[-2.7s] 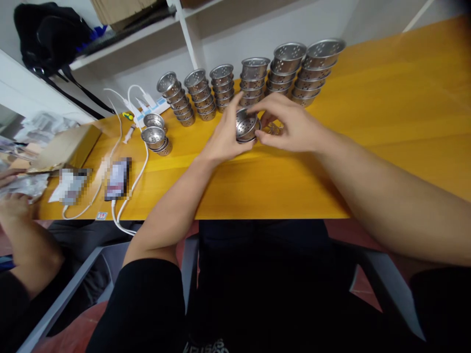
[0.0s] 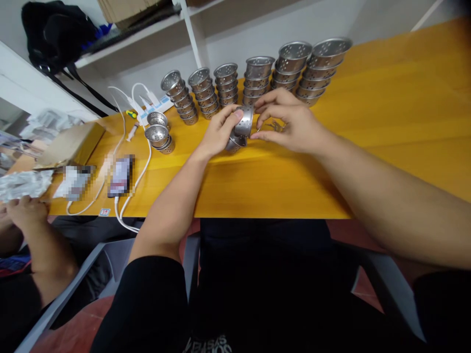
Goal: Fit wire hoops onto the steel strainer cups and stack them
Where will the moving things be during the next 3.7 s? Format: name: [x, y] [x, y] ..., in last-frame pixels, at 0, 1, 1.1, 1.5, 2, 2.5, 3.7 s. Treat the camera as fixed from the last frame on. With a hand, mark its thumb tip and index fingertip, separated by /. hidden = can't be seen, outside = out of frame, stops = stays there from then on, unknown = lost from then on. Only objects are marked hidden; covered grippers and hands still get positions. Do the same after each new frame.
perforated steel strainer cup: [244, 121] [228, 103] [235, 108] [253, 109] [240, 128] [241, 133] [241, 133]
perforated steel strainer cup: [233, 141] [223, 131] [226, 136] [215, 126] [216, 127] [224, 128] [243, 117]
left hand: [240, 108]/[244, 116] [225, 104]/[224, 101] [234, 110]/[234, 106] [197, 89]/[219, 102] [205, 90]/[214, 107] [209, 83]/[223, 103] [255, 113]/[245, 107]
right hand: [247, 144]/[259, 128] [257, 132]/[268, 118] [253, 133]/[260, 114] [251, 127]/[254, 127] [245, 137]/[243, 139] [243, 142]/[235, 125] [239, 147]/[235, 119]

